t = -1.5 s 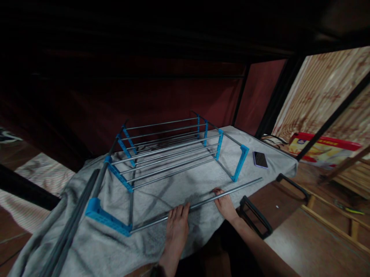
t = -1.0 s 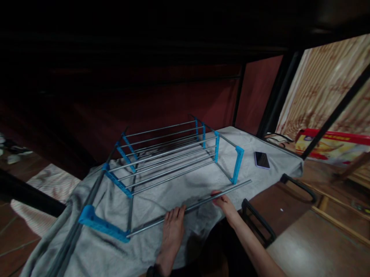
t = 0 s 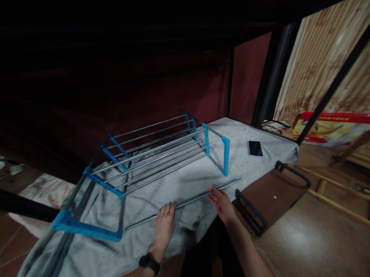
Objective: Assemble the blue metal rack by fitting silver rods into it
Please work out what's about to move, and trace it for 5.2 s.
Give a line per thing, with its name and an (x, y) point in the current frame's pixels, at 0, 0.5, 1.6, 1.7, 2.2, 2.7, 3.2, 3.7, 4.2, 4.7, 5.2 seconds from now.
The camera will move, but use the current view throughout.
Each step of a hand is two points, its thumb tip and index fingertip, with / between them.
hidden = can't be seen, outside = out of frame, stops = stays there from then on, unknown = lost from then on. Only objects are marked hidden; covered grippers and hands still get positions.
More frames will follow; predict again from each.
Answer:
silver metal rod: (190, 201) (190, 205) (170, 193) (170, 191) (169, 186) (171, 186) (172, 184) (173, 185) (173, 186) stops
left hand: (168, 215)/(176, 205) (171, 214)/(178, 206) (148, 204)/(155, 197) (148, 202)/(156, 194) (156, 197)/(157, 199) (148, 199)/(148, 196) (141, 202)/(141, 200) (144, 200)/(143, 198) (157, 196)/(154, 194) (162, 193)/(160, 193) (165, 194)/(162, 192)
right hand: (214, 188)/(214, 190) (218, 194)/(221, 196) (195, 179)/(197, 181) (195, 177)/(197, 179) (197, 174)/(196, 174) (199, 173)/(199, 170) (206, 165)/(207, 165) (200, 172)/(201, 169) (190, 178)/(191, 176) (188, 177)/(191, 177) (186, 180)/(187, 179)

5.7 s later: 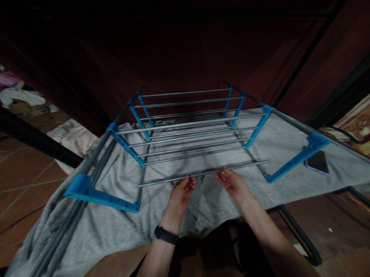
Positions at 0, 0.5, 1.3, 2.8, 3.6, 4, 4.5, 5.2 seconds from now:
silver metal rod: (204, 173) (209, 170) (200, 170) (200, 169) (196, 168) (193, 166) (181, 166) (157, 165)
left hand: (189, 177)/(189, 178) (172, 175)/(173, 176) (154, 175)/(154, 173) (142, 173)/(145, 172) (159, 167)/(157, 166) (178, 167)/(174, 162) (181, 167)/(177, 161) (180, 168)/(178, 162)
right hand: (222, 168)/(225, 169) (229, 168)/(230, 167) (237, 168)/(237, 164) (244, 167)/(245, 164) (245, 168)/(249, 165) (245, 165)/(250, 165) (239, 168)/(245, 167) (226, 172)/(229, 168)

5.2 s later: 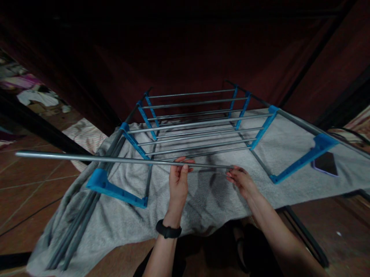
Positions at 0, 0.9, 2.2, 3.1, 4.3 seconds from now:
silver metal rod: (165, 163) (162, 160) (160, 141) (173, 125) (239, 127)
left hand: (187, 166)/(184, 160) (188, 166)/(183, 160) (206, 175)/(203, 165) (200, 173)/(197, 162) (191, 175)/(196, 162)
right hand: (230, 171)/(234, 168) (225, 175)/(221, 174) (214, 183)/(209, 184) (212, 185)/(204, 180) (226, 169)/(221, 165)

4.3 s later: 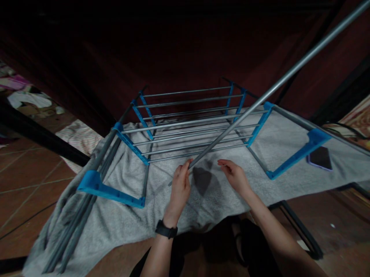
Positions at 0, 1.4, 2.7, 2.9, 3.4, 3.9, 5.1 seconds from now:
silver metal rod: (234, 125) (218, 157) (213, 165) (213, 166) (213, 167) (208, 168) (204, 168)
left hand: (187, 174)/(192, 161) (178, 179)/(186, 170) (170, 183)/(176, 180) (170, 183)/(176, 180) (171, 182)/(175, 179) (167, 183)/(169, 180) (169, 179)/(174, 177)
right hand: (222, 167)/(217, 163) (237, 153)/(236, 151) (238, 157)/(240, 158) (238, 157)/(240, 159) (238, 158)/(242, 159) (238, 159)/(244, 161) (242, 158)/(246, 158)

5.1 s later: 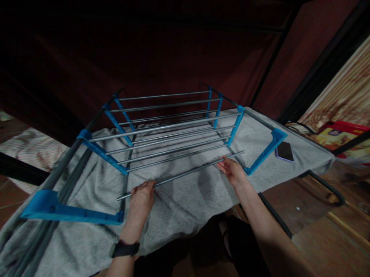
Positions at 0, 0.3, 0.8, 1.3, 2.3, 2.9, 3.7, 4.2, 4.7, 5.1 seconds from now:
silver metal rod: (188, 172) (186, 174) (185, 175) (184, 176) (185, 177) (184, 178) (181, 181) (184, 180) stops
left hand: (151, 188)/(156, 185) (160, 188)/(163, 185) (161, 186)/(165, 183) (160, 188)/(164, 184) (170, 185)/(172, 182) (169, 186)/(172, 183) (169, 189)/(171, 185) (173, 188)/(175, 184) stops
right hand: (223, 159)/(226, 158) (220, 159)/(224, 160) (224, 158)/(227, 158) (225, 159)/(226, 158) (227, 164)/(228, 163) stops

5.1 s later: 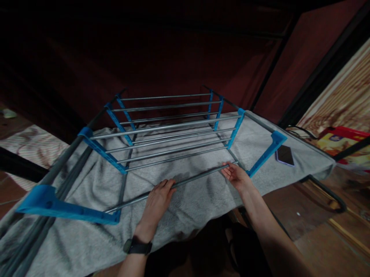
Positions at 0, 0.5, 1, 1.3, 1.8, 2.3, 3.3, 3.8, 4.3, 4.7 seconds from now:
right hand: (228, 165)/(229, 163) (227, 165)/(228, 163) (228, 166)/(229, 164) (228, 166)/(229, 164) (229, 167)/(230, 164) (229, 167)/(230, 165) (229, 167)/(230, 165) (230, 166)/(232, 164) (237, 165)/(233, 164) (238, 166)/(233, 164)

